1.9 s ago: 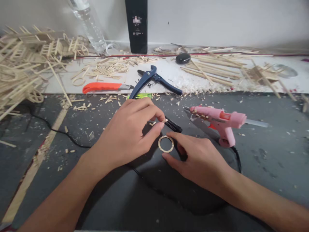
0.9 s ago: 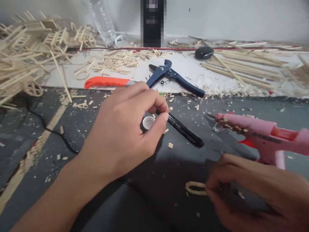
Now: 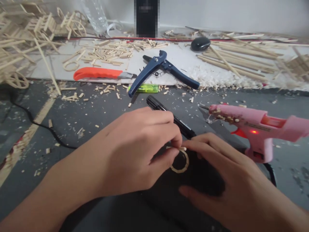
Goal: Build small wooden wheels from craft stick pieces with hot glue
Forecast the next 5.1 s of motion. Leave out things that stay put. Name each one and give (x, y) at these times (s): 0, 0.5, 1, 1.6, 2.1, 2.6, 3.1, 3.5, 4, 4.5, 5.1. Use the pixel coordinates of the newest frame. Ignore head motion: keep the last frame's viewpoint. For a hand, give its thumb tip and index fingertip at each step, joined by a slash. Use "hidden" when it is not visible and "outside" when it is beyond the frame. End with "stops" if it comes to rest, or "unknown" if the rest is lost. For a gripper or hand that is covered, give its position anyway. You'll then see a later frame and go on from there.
small wooden ring: (179, 161) (207, 154) (179, 179) (176, 157) (177, 160) (177, 159) (177, 158) (176, 158) (178, 160) (211, 150) (213, 151)
wooden crossbar stick: (182, 149) (173, 124) (169, 119) (182, 155) (180, 155) (180, 154) (179, 157) (179, 160) (181, 163) (212, 152) (213, 151)
left hand: (172, 142)/(174, 149) (160, 124)/(161, 128) (159, 118)/(161, 125) (175, 154)/(177, 162) (173, 153)/(170, 162) (175, 152)/(167, 157) (172, 154)/(166, 162) (174, 153)/(162, 161) (178, 151)/(168, 153) (213, 149)/(206, 155) (205, 169)/(222, 154)
right hand: (188, 173)/(179, 155) (211, 157)/(208, 147) (188, 183)/(179, 165) (181, 165)/(178, 159) (181, 164)/(180, 159) (180, 165)/(179, 155) (180, 163)/(178, 153) (181, 164)/(179, 155) (181, 164)/(178, 155) (214, 161)/(219, 143) (227, 171)/(232, 150)

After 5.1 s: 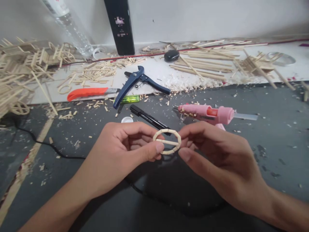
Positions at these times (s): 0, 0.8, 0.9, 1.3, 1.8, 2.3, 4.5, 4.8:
small wooden ring: (167, 142) (168, 143) (169, 143) (170, 142) (170, 142) (167, 143) (158, 149) (158, 149)
wooden crossbar stick: (167, 142) (168, 143) (169, 143) (170, 142) (170, 143) (167, 143) (158, 149) (158, 149)
left hand: (165, 156)/(169, 142) (164, 154)/(167, 148) (166, 156)/(168, 146) (164, 145)/(165, 144) (162, 146)/(162, 145) (161, 139)/(164, 137) (71, 108)/(65, 101) (70, 107)/(64, 102)
right hand: (176, 154)/(177, 139) (170, 152)/(176, 150) (170, 150)/(177, 150) (171, 149)/(178, 149) (170, 149)/(178, 151) (171, 147)/(176, 149) (180, 164)/(183, 157) (150, 127)/(150, 124)

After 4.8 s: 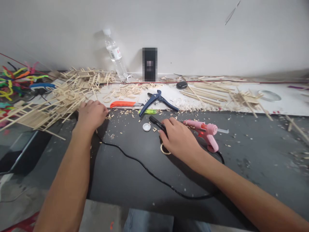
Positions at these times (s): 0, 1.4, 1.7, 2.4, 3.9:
short wooden spoke stick: hidden (148, 145) (148, 145) (150, 144) (162, 151)
black marker pen: (161, 126) (215, 184) (199, 166) (177, 152) (180, 157)
black marker cap: (153, 119) (175, 180) (129, 148) hidden (137, 149)
left hand: (113, 112)/(109, 108) (174, 188)/(163, 184) (133, 149)/(126, 153) (146, 147)/(146, 148) (155, 160)/(160, 156)
right hand: (163, 132)/(163, 130) (193, 178)/(186, 188) (182, 163)/(173, 156) (170, 153)/(164, 141) (172, 157)/(165, 146)

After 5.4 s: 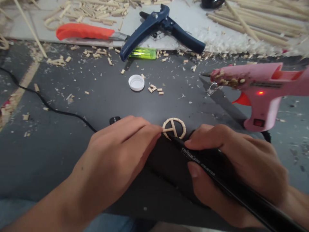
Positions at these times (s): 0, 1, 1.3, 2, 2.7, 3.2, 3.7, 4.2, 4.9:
short wooden spoke stick: (166, 130) (165, 131) (162, 159) (162, 159) (162, 159) (162, 159) (162, 153) (155, 144) hidden
black marker pen: (227, 182) hidden hidden hidden hidden (55, 76) hidden hidden hidden
black marker cap: (115, 121) (115, 121) (111, 126) (131, 132) (89, 126) (77, 94) (68, 106) stops
blue pipe cutter: (162, 24) (162, 24) (162, 24) (162, 24) (162, 24) (157, 12) (180, 16) hidden (177, 166)
left hand: (153, 138)/(162, 138) (154, 137)/(159, 132) (124, 130)/(116, 113) (128, 133)/(133, 127) (100, 130)/(115, 118) (90, 99)/(88, 93) (161, 157)/(161, 154) (148, 150)/(150, 152) unknown
right hand: (193, 163)/(194, 155) (200, 155)/(202, 139) (214, 168)/(200, 142) (200, 159)/(202, 148) unknown

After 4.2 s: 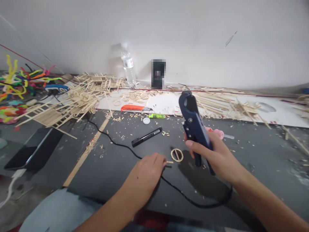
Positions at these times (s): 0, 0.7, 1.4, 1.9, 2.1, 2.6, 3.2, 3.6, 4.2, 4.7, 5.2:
short wooden spoke stick: (168, 162) (159, 144) (158, 146) (159, 145) (158, 145) (159, 146) hidden hidden hidden hidden hidden
blue pipe cutter: (194, 128) (179, 163) (176, 165) (176, 165) (174, 165) (176, 165) (161, 122) (145, 115) (141, 111) (152, 104) (157, 105)
left hand: (165, 166)/(166, 168) (149, 149)/(152, 151) (149, 150)/(154, 154) (150, 150)/(155, 152) (148, 149)/(154, 153) (149, 151)/(155, 153) (151, 111)/(157, 114) (136, 100)/(137, 100) (127, 102)/(128, 102) (127, 101)/(125, 100) (151, 123)/(149, 120)
right hand: (184, 139)/(184, 142) (174, 178)/(171, 175) (171, 186)/(175, 188) (172, 182)/(179, 186) (172, 185)/(175, 189) (172, 182)/(176, 187) (176, 136)/(180, 139) (154, 122)/(156, 116) (149, 117)/(151, 110) (155, 111)/(159, 106) unknown

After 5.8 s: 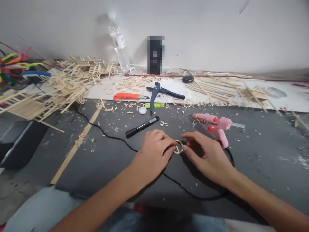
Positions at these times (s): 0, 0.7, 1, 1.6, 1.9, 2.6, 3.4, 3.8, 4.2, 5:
small wooden ring: (178, 147) (177, 148) (178, 148) (180, 147) (163, 133) (164, 141) (172, 143) (176, 145) (178, 149) (180, 148)
wooden crossbar stick: (178, 148) (177, 150) (179, 151) (168, 140) (162, 134) (165, 141) (173, 141) (177, 146) (179, 149) (182, 148)
short wooden spoke stick: hidden (174, 144) (175, 145) hidden hidden (181, 130) (169, 146) (171, 148) (173, 151) (175, 151)
left hand: (176, 146)/(178, 147) (174, 148)/(176, 139) (172, 147)/(176, 141) (173, 150)/(176, 145) (164, 137)/(160, 131) (166, 144)/(161, 135) (174, 149)/(169, 140) (172, 155)/(172, 140) (175, 156)/(173, 142) (177, 156)/(176, 143)
right hand: (184, 143)/(180, 138) (181, 152)/(177, 141) (183, 150)/(177, 142) (189, 142)/(185, 141) (179, 148)/(176, 143) (182, 130)/(180, 132) (174, 147)/(169, 147) (172, 150)/(170, 146) (171, 152)/(174, 156) (172, 153)/(176, 154)

